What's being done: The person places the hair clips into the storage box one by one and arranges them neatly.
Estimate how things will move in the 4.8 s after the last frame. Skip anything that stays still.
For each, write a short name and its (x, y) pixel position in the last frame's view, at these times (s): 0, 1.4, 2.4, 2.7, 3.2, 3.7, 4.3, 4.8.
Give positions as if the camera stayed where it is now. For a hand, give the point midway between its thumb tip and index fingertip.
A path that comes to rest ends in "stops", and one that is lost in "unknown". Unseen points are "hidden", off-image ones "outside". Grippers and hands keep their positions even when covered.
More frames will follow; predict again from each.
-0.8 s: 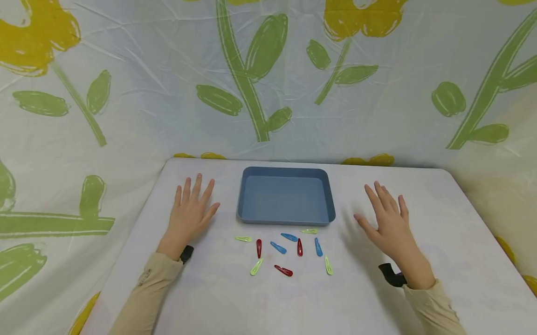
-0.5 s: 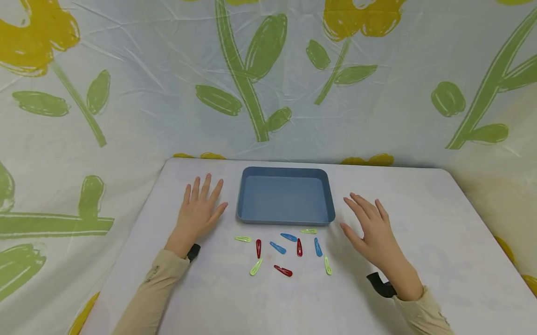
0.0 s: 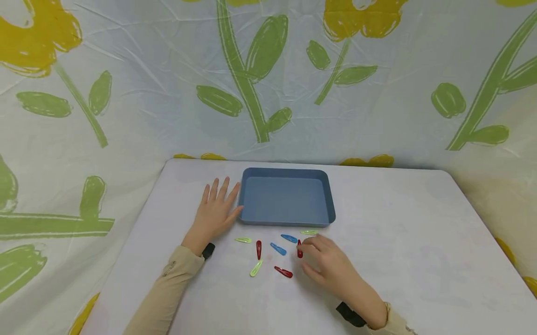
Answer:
red hair clip: (284, 272) (270, 209) (262, 186) stops
left hand: (240, 196) (251, 204) unknown
right hand: (301, 258) (272, 212) (264, 185) (263, 187) (274, 184) (309, 208) (330, 265) (332, 269)

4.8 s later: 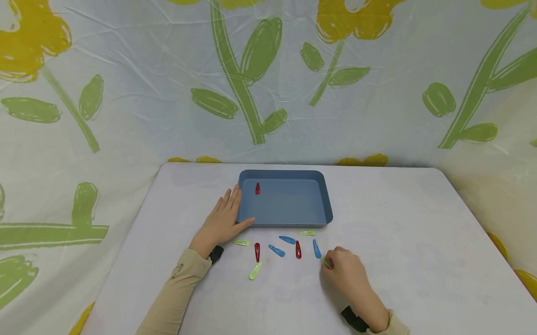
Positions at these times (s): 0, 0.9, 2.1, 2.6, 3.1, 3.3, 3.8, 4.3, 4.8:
light green hair clip: (325, 262) (324, 261) (285, 180) (269, 182) (269, 188) stops
right hand: (330, 269) (333, 267) (286, 177) (270, 179) (270, 185) (271, 185) (275, 185) (288, 190) (315, 222)

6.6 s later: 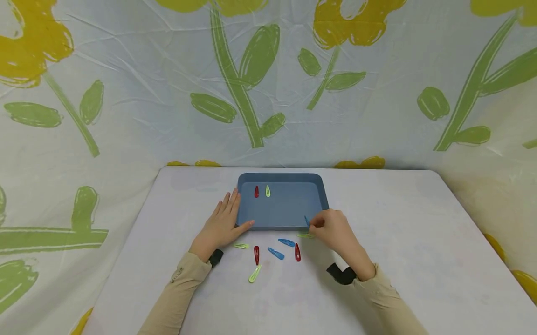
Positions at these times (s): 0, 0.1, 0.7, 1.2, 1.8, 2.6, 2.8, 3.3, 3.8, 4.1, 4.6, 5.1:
blue hair clip: (308, 222) (306, 214) (291, 179) (282, 186) (278, 191) stops
red hair clip: (298, 252) (298, 252) (298, 252) (298, 252) (298, 252) (298, 252) (298, 252) (298, 252) (298, 252) (297, 251) (297, 250) (295, 240)
right hand: (313, 228) (311, 219) (294, 181) (285, 187) (282, 193) (287, 193) (292, 192) (298, 209) (300, 252) (299, 257) (299, 257) (297, 247)

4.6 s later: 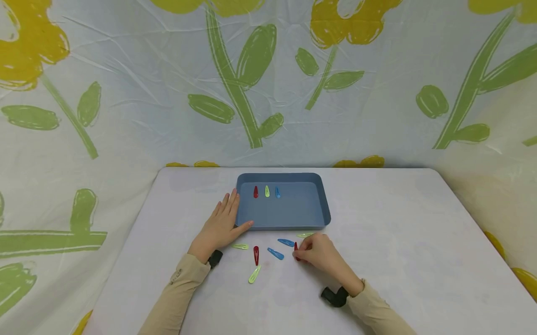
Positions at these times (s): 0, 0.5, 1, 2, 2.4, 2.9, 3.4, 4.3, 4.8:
red hair clip: (296, 250) (294, 240) (295, 203) (289, 186) (289, 189) stops
right hand: (298, 257) (296, 247) (296, 208) (292, 187) (291, 193) (292, 194) (292, 194) (283, 222) (289, 249)

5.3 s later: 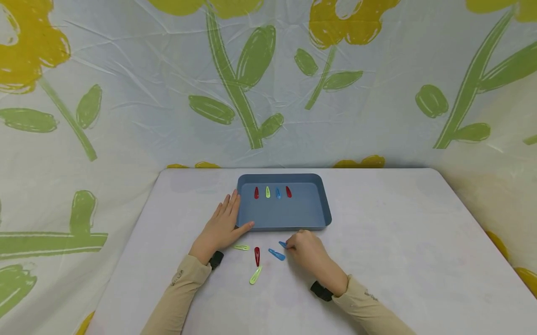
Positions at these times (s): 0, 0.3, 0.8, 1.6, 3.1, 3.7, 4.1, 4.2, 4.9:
blue hair clip: (284, 245) (283, 247) (281, 237) (292, 184) (299, 191) stops
right hand: (289, 249) (289, 251) (286, 242) (296, 185) (305, 189) (303, 189) (304, 221) (304, 229) (309, 242)

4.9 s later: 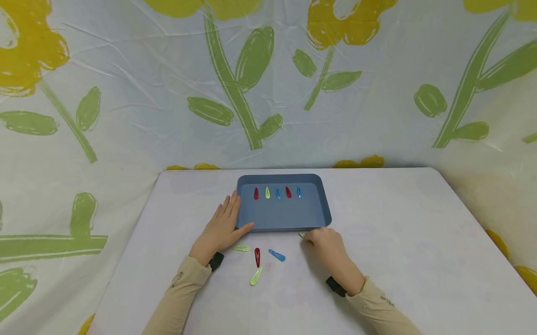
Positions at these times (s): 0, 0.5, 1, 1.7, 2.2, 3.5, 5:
light green hair clip: (302, 235) (301, 237) (295, 241) (270, 203) (259, 195) (257, 212) (257, 212)
right hand: (309, 243) (308, 242) (299, 241) (273, 206) (262, 197) (260, 213) (274, 241)

